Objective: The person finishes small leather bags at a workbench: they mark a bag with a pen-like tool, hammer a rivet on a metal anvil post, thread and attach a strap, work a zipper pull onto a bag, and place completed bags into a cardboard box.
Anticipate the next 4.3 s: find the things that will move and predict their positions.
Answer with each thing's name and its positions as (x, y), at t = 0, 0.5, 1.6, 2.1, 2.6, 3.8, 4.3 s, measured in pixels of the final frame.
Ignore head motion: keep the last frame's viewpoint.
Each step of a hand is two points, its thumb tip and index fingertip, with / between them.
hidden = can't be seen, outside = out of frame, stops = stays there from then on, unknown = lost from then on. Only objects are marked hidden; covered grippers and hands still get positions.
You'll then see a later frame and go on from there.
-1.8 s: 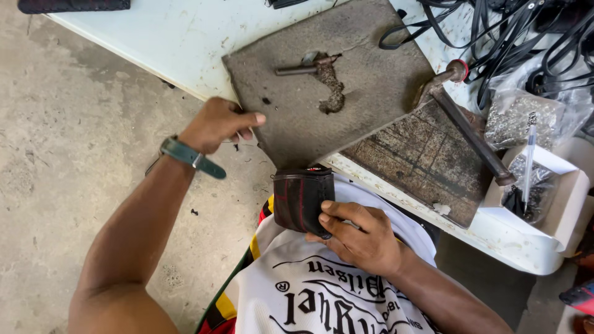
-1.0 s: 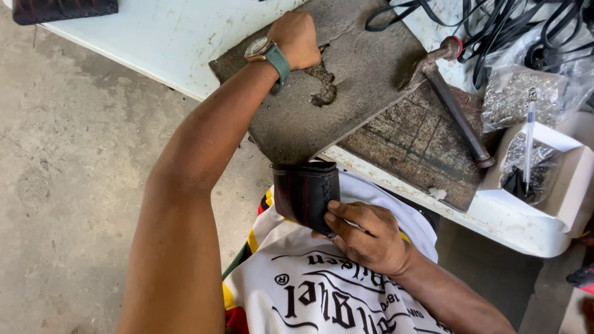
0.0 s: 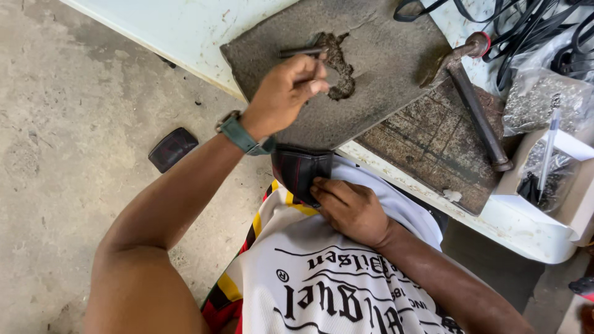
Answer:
black leather pouch with red stitching: (301, 171) (301, 174) (312, 178) (315, 194) (329, 203) (331, 197) (320, 185)
thin metal hole punch: (320, 67) (297, 89) (300, 134) (307, 161) (322, 176) (324, 174) (313, 113)
claw hammer with red face: (469, 99) (469, 99) (469, 99) (470, 93) (425, 146) (452, 137) (452, 137)
left hand: (318, 85)/(318, 77) (303, 95)/(300, 88) (312, 153)/(303, 142) (314, 175)/(308, 166) (325, 188)/(325, 172) (329, 183)/(324, 174) (327, 114)/(313, 119)
right hand: (322, 206)/(315, 191) (321, 208)/(311, 192) (324, 208)/(318, 193) (465, 129)/(492, 115) (456, 168)/(467, 157) (380, 212)/(383, 176) (332, 219)/(332, 208)

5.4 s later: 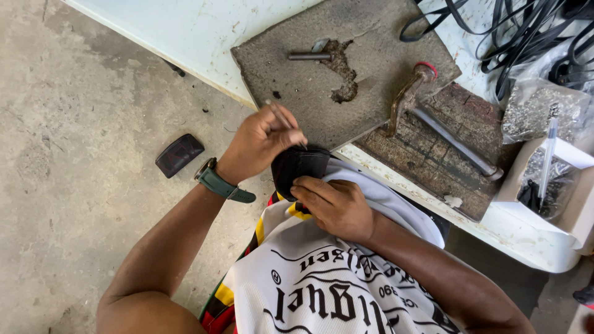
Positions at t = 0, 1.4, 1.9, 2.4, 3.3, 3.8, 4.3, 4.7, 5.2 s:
black leather pouch with red stitching: (298, 169) (304, 182) (320, 185) (314, 187) (309, 186) (319, 183) (325, 181) (324, 189) (448, 185)
thin metal hole punch: (286, 123) (305, 146) (310, 149) (306, 160) (303, 164) (306, 157) (312, 137) (363, 64) (390, 83)
claw hammer with red face: (440, 128) (440, 128) (444, 115) outside (458, 131) (470, 149) stops
left hand: (298, 132)/(293, 129) (317, 162)/(309, 153) (325, 163)/(315, 155) (317, 175)/(313, 167) (309, 173)/(311, 165) (313, 172)/(314, 162) (326, 147)/(312, 148) (375, 76)/(347, 79) (420, 63)/(395, 63)
right hand: (309, 203)/(296, 190) (328, 194)/(324, 185) (443, 130)/(459, 121) outside (470, 151)/(482, 126) (314, 233)/(304, 212) (308, 217)/(303, 208) (325, 226)/(321, 216) (449, 209)/(493, 199)

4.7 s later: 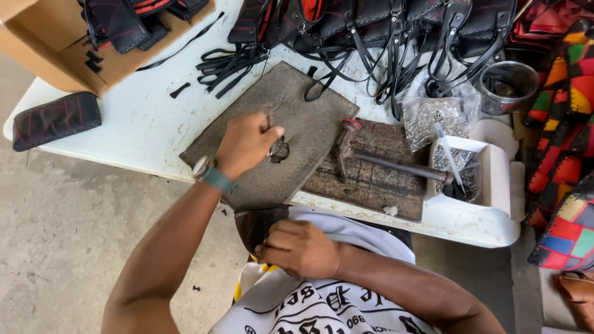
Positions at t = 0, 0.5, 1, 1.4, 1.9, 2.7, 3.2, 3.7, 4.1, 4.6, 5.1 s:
black leather pouch with red stitching: (259, 229) (325, 193) (340, 121) (340, 122) (328, 126) (346, 135) (343, 127) (338, 133) (337, 137) (335, 139) (334, 143)
thin metal hole punch: (271, 125) (289, 133) hidden hidden hidden (287, 126) stops
left hand: (281, 131)/(263, 139) (297, 115)/(287, 119) (312, 125)/(329, 89) (313, 128)/(326, 92) (329, 111)/(315, 99) (354, 125)/(335, 107) (352, 133)/(336, 106) (343, 134)/(321, 113) (341, 131)/(322, 113) (341, 132)/(324, 112) (341, 136)/(325, 116)
right hand: (271, 262)/(259, 253) (337, 210)/(356, 192) (480, 98)/(485, 92) (472, 125)/(480, 123) (423, 131)/(424, 126) (364, 143)/(381, 125) (352, 141)/(364, 130) (477, 124)/(471, 119) (475, 116)/(467, 107) (353, 129)/(365, 120) (357, 134)/(365, 128)

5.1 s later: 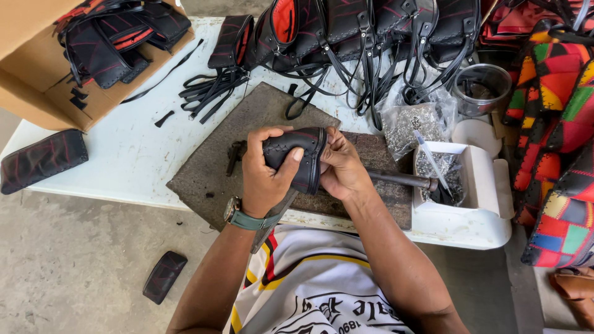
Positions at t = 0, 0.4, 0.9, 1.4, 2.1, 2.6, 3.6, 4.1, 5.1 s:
black leather pouch with red stitching: (295, 158) (296, 157) (292, 155) (288, 158) (288, 159) (291, 159) (282, 157) (274, 157) (289, 133)
left hand: (298, 150)/(279, 131) (299, 152)/(279, 133) (303, 149)/(278, 132) (300, 151)/(274, 136) (297, 155)/(274, 138) (301, 155)/(278, 137) (295, 157)/(269, 138) (289, 157)/(262, 144) (209, 147)/(200, 146)
right hand: (320, 146)/(329, 139) (322, 150)/(324, 141) (320, 151)/(329, 149) (318, 153)/(326, 143) (315, 153)/(319, 144) (317, 151)/(327, 143) (301, 155)/(317, 148) (290, 156)/(304, 148) (311, 162)/(309, 150)

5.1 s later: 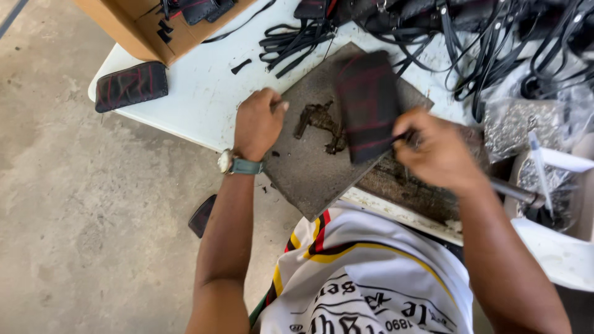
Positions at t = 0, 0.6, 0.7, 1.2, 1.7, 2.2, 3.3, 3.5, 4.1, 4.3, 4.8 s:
black leather pouch with red stitching: (368, 107) (357, 110) stops
black pouch with red lining and strap: (314, 8) (314, 8) (314, 8) (314, 8) (314, 8) outside outside outside stops
small black leather tab: hidden (377, 8) (374, 16) (384, 13) (415, 23) (434, 7) outside (475, 6) (426, 114) (436, 128) (425, 152)
black wrist strap with metal ring: hidden hidden hidden hidden hidden hidden hidden hidden (249, 81) (250, 64) (223, 44)
left hand: (286, 106)/(277, 104) (268, 47)/(264, 52) (282, 43)/(277, 45) (272, 34)/(271, 32) (261, 69)/(258, 77) outside outside outside (244, 80)/(239, 82) (242, 65)/(240, 70) (232, 48)/(225, 40)
right hand: (399, 146)/(401, 133) (396, 16)/(388, 13) (389, 26)/(376, 23) (389, 27)/(392, 18) (429, 29)/(429, 24) (448, 23)/(448, 18) (470, 22)/(475, 13) (490, 30)/(494, 26) (429, 126)/(443, 112) (435, 134)/(446, 125) (433, 151)/(429, 153)

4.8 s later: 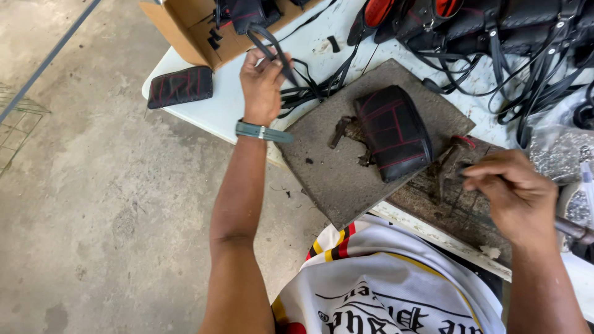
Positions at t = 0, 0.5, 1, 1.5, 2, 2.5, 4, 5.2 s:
small black leather tab: (469, 172) (450, 175) (483, 183) (531, 195) (539, 214) (584, 242) (556, 225) (535, 204)
black wrist strap with metal ring: (272, 53) (436, 199) (452, 214) (452, 195) (421, 227) (464, 240) (456, 246) (523, 215)
left hand: (280, 57)/(274, 50) (412, 189)/(435, 193) (467, 159)/(483, 155) (475, 171)/(473, 148) (518, 220)/(516, 207) (523, 218)/(528, 218) (511, 210)/(511, 212) (527, 221)/(538, 208)
right hand: (475, 172)/(469, 174) (444, 170)/(431, 174) (451, 190)/(438, 195) (502, 196)/(519, 180) (541, 227)/(546, 213) (547, 225)/(560, 223) (540, 216)/(545, 210) (534, 207)/(533, 195)

